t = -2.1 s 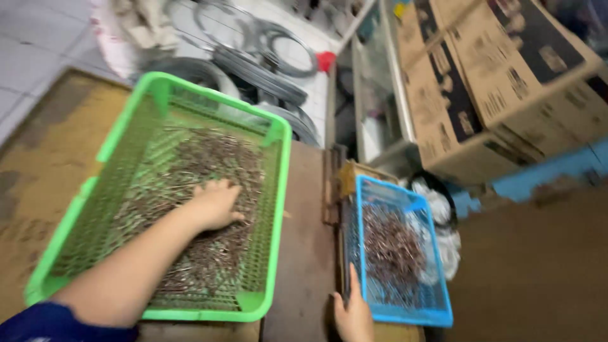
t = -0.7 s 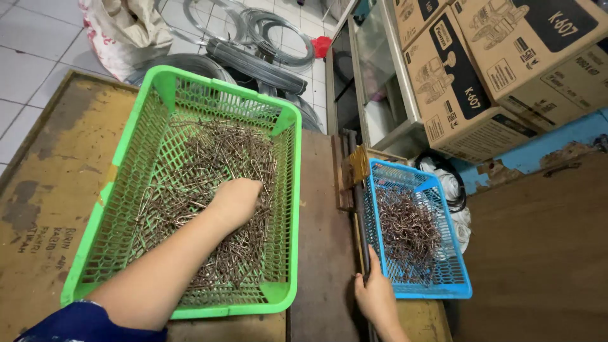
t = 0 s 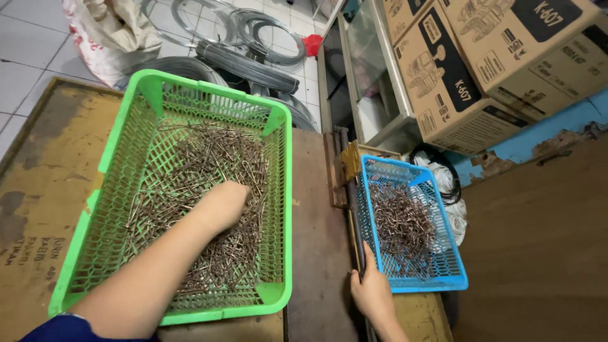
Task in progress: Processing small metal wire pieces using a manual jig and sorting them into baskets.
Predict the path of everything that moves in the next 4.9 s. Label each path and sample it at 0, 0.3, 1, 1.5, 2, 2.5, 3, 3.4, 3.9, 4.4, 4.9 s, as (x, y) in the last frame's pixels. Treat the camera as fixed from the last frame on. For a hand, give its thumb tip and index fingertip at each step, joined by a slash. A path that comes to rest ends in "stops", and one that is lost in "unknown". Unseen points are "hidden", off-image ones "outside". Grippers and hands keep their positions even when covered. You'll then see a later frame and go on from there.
copper-colored wire piece: hidden hidden hidden hidden hidden hidden (248, 172) (251, 170) (252, 178) (253, 185) (254, 191)
left hand: (232, 204)/(242, 205) (228, 193)/(243, 186) (235, 158)/(233, 139) (235, 162)/(234, 160) (244, 194)/(214, 145) (243, 178)/(257, 166) (256, 178)/(253, 169) (257, 175)/(260, 169) (266, 186)/(263, 187) (245, 210)/(240, 205) (249, 196)/(246, 189)

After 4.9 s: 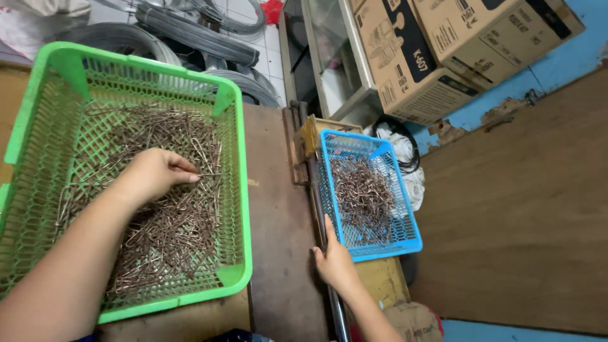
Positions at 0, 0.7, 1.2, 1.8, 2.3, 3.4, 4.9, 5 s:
long metal jig lever: (319, 213) (351, 194) (348, 195) (344, 196) (331, 204) (319, 211) (313, 214) (312, 214)
copper-colored wire piece: (203, 175) (280, 149) (281, 152) (290, 154) (294, 160) (306, 159) stops
left hand: (199, 180)/(196, 173) (270, 152)/(271, 147) (271, 159)/(273, 149) (283, 161)/(283, 148) (290, 159)/(286, 149) (362, 231)/(356, 209) (351, 234)/(356, 214) (350, 234)/(356, 213)
right hand: (315, 250)/(328, 215) (355, 225)/(353, 190) (349, 228)/(350, 191) (343, 230)/(347, 192) (328, 238)/(335, 202) (310, 255)/(323, 248) (310, 248)/(317, 263) (307, 248)/(315, 260)

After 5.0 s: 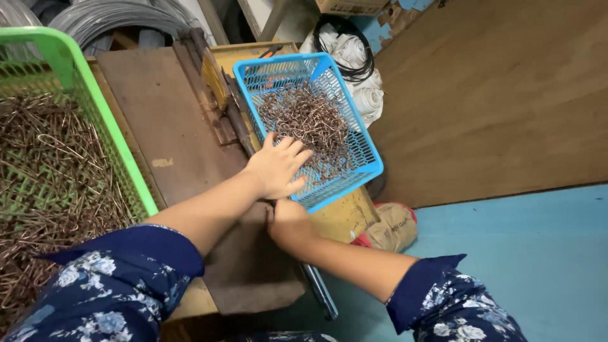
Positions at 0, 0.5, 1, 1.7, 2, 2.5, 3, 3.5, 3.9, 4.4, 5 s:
long metal jig lever: (259, 169) (268, 178) (265, 176) (262, 177) (266, 173) (274, 166) (263, 175) (262, 176) (274, 167) (270, 167) (269, 172)
copper-colored wire piece: (221, 117) (220, 112) (218, 107) (216, 109) (214, 111) (201, 125) (185, 142) (162, 165) hidden hidden hidden
left hand: (306, 180)/(308, 154) (248, 129)/(241, 118) (204, 109)/(202, 106) (204, 110)/(204, 107) (204, 113)/(204, 110) (201, 137)/(200, 142) (209, 116)/(192, 86) (160, 176)/(161, 162) (95, 160)/(89, 147) (102, 188)/(88, 180) (78, 186)/(94, 155)
right hand: (266, 206)/(278, 215) (272, 211)/(280, 172) (269, 217)/(272, 170) (266, 217)/(272, 173) (269, 217)/(274, 168) (280, 209)/(284, 161) (266, 218)/(272, 173) (268, 213)/(273, 174) (275, 201)/(282, 165) (277, 202)/(281, 166) (273, 204)/(277, 169)

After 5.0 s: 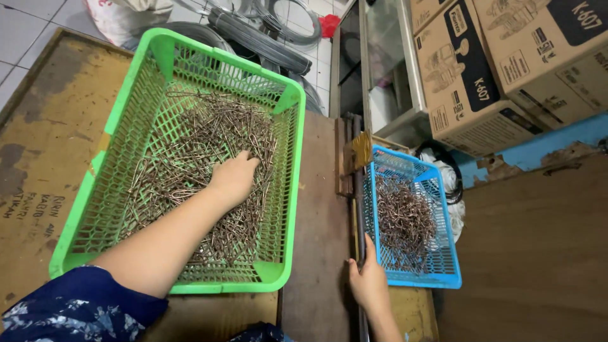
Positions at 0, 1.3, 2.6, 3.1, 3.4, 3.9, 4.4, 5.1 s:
long metal jig lever: (360, 234) (357, 233) (357, 233) (356, 230) (385, 220) (402, 213) (400, 213) (395, 214)
copper-colored wire piece: hidden hidden hidden hidden (307, 160) (330, 162) stops
left hand: (240, 175)/(257, 161) (246, 185)/(258, 167) (235, 172)/(233, 166) (246, 159)/(248, 152) (298, 162)/(299, 162) (325, 162)/(326, 162) (330, 166)/(330, 160) (330, 162)/(331, 157)
right hand: (352, 261)/(367, 235) (349, 261)/(364, 235) (348, 263)/(363, 236) (346, 265)/(365, 231) (378, 260)/(389, 221) (399, 250)/(404, 213) (395, 248)/(401, 211) (391, 252)/(397, 215)

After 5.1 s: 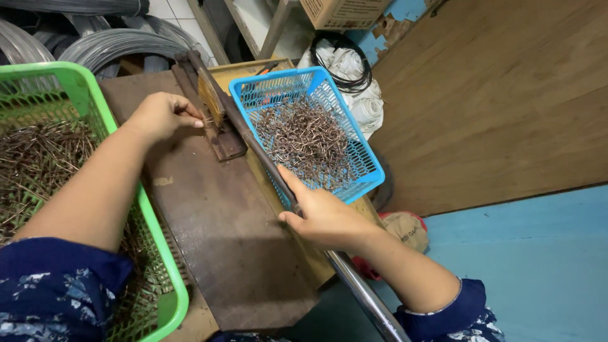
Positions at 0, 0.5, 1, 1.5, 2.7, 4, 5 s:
long metal jig lever: (272, 171) (270, 171) (264, 185) (263, 188) (265, 186) (265, 187) (267, 197)
copper-colored wire piece: (213, 121) (215, 123) (226, 117) (227, 117) (224, 128) stops
left hand: (203, 125)/(201, 118) (208, 128)/(204, 120) (210, 128)/(208, 118) (211, 127)/(209, 119) (314, 194)/(305, 168) (310, 194)/(305, 167) (204, 140)/(213, 135)
right hand: (282, 219)/(278, 168) (281, 218)/(275, 166) (270, 227)/(271, 185) (269, 225)/(268, 183) (271, 230)/(276, 211) (269, 226)/(277, 210) (267, 233)/(275, 203)

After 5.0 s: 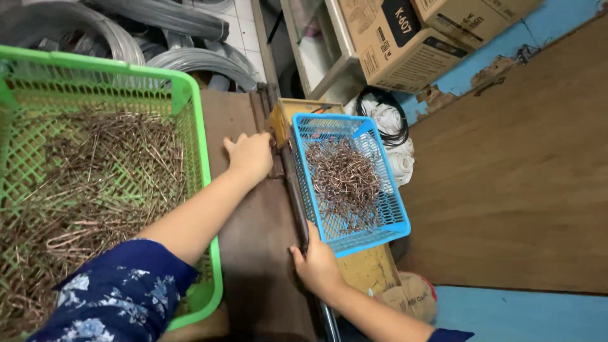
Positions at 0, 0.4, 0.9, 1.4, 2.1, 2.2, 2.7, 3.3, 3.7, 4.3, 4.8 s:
long metal jig lever: (300, 217) (297, 216) (298, 211) (298, 210) (299, 210) (298, 211) (308, 208) (316, 205) (299, 215) (297, 210) (303, 208)
left hand: (261, 153)/(269, 151) (271, 148)/(270, 146) (266, 144)/(266, 144) (270, 143)/(268, 141) (270, 142)/(270, 141) (271, 145)/(269, 142) (267, 144)/(269, 145) (264, 162)/(261, 164) (234, 166)/(231, 162) (239, 185)/(224, 146) (162, 181)/(111, 151)
right hand: (293, 249)/(306, 223) (290, 252)/(301, 223) (291, 252)/(311, 214) (295, 249)/(310, 216) (296, 251)/(309, 212) (295, 252)/(309, 213) (302, 253)/(314, 205) (312, 251)/(322, 201) (293, 251)/(307, 215) (292, 250)/(307, 215) (298, 248)/(311, 213)

